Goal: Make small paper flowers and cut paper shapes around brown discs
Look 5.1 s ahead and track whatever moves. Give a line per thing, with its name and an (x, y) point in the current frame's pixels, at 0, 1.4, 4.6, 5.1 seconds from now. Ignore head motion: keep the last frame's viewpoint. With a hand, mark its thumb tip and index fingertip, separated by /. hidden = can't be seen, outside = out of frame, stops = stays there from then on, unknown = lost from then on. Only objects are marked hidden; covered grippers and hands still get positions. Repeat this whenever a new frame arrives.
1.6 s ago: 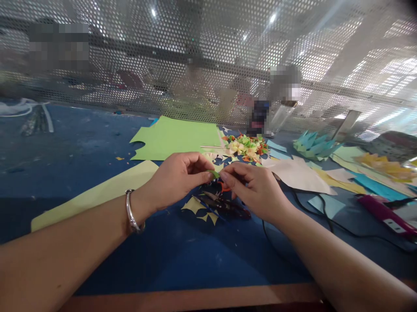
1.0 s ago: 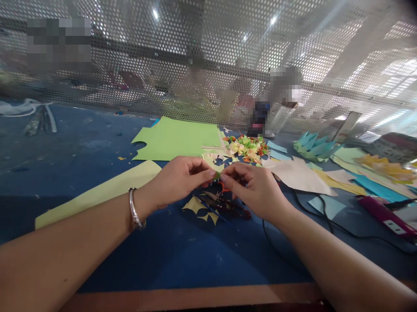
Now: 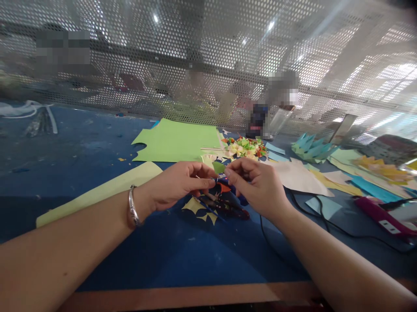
left hand: (224, 182)/(218, 179) (235, 194)/(221, 204) unknown

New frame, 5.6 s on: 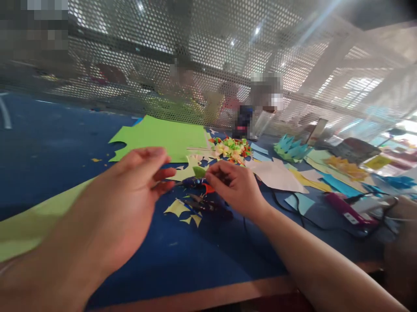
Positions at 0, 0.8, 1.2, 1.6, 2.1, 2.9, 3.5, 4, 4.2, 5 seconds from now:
right hand: (208, 177)/(208, 181) (205, 179)/(203, 181) (201, 182)/(199, 180) (200, 178)/(200, 177) (201, 181)/(200, 179) (203, 175)/(203, 177) (203, 176)/(203, 178) stops

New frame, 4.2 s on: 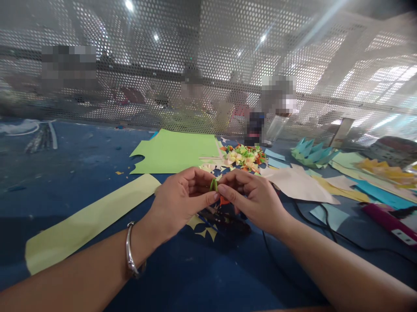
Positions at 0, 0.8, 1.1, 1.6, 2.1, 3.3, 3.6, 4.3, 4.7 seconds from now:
small green paper leaf: (214, 185) (214, 186) (214, 186) (213, 182) (211, 180) (216, 187) (219, 188) (208, 181) (184, 153)
left hand: (221, 198)/(217, 182) (222, 200)/(218, 183) (224, 196)/(220, 182) (222, 188)/(217, 181) (220, 184)/(213, 181) (221, 197)/(218, 185) (223, 193)/(222, 187) (210, 179)/(206, 178) (183, 157)/(172, 149)
right hand: (218, 187)/(218, 190) (217, 188)/(219, 191) (218, 188)/(219, 191) (220, 187)/(220, 189) (220, 189)/(218, 187) (224, 192)/(220, 193) (224, 191)/(221, 193) (226, 185)/(227, 188) (229, 197)/(241, 202)

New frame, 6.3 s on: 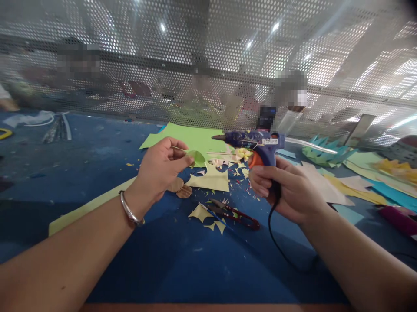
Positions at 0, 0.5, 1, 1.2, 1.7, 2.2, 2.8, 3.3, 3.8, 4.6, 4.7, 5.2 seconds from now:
small green paper leaf: (197, 159) (201, 163) (203, 162) (203, 165) (203, 170) (203, 171) (202, 171) (201, 171) (203, 162) (209, 165) (211, 167) (223, 177)
blue hot glue gun: (257, 145) (252, 150) (258, 153) (253, 157) (247, 164) (245, 165) (246, 164) (247, 162) (246, 157) (229, 187) (229, 188) (230, 191)
left hand: (197, 159)/(188, 150) (199, 162)/(197, 161) (200, 160)/(198, 160) (201, 161)/(199, 162) (201, 165)/(201, 168) (198, 166)/(200, 169) (198, 167)/(199, 170) (198, 168)/(198, 173) (200, 159)/(199, 160) (206, 163)/(203, 165) (209, 165)/(206, 167) (224, 176)/(221, 183)
right hand: (252, 169)/(267, 173) (247, 174)/(261, 178) (244, 172)/(257, 181) (243, 177)/(254, 190) (244, 180)/(258, 193) (245, 180)/(260, 193) (247, 179)/(263, 192) (248, 178)/(263, 192) (238, 172)/(249, 182) (231, 187)/(255, 204) (232, 183)/(249, 197) (232, 184)/(232, 191)

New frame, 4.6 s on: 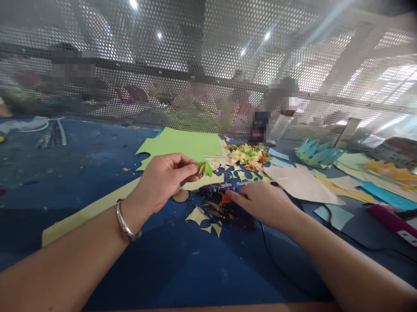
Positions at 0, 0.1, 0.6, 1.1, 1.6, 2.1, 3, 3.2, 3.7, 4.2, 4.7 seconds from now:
small green paper leaf: (206, 168) (208, 170) (220, 180) (217, 183) (219, 183) (208, 229) (203, 226) stops
pale yellow scalloped paper scrap: (207, 180) (207, 180) (207, 180) (207, 180) (207, 180) (207, 180) (209, 177) (204, 172) (170, 151) stops
left hand: (203, 166)/(200, 169) (206, 169)/(202, 171) (219, 179)/(217, 186) (219, 182)/(215, 191) (221, 186)/(214, 194) (209, 231)/(195, 236) (193, 185)/(190, 184) (189, 174)/(186, 171) (168, 155)/(163, 142) (159, 183)/(149, 174) (159, 167)/(147, 161)
right hand: (228, 190)/(251, 206) (229, 186)/(245, 199) (228, 187)/(228, 193) (226, 189)/(225, 196) (225, 189)/(227, 197) (231, 196)/(240, 197) (233, 199)/(240, 202) (234, 199)/(240, 201) (238, 193)/(244, 196) (240, 190)/(246, 192) (238, 190)/(243, 192)

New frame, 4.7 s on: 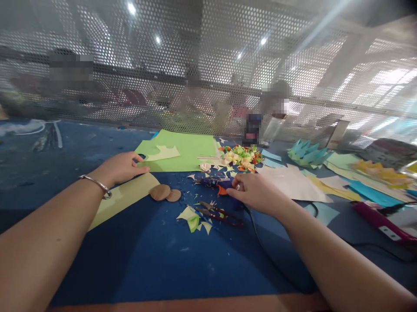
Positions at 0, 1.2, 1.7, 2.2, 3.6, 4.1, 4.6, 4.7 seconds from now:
pale pink paper sheet: (293, 183) (305, 186) (278, 176) (298, 159) (191, 141) (177, 128) (161, 113) (143, 111)
left hand: (153, 169)/(141, 163) (142, 160)/(139, 154) (143, 158)/(143, 155) (156, 162)/(162, 160) unknown
right hand: (229, 190)/(234, 192) (254, 178)/(258, 178) (276, 182)/(274, 178) (313, 146)/(309, 147) (206, 182)/(206, 184) (208, 176)/(208, 176) (200, 187)/(201, 193) (203, 193)/(202, 195)

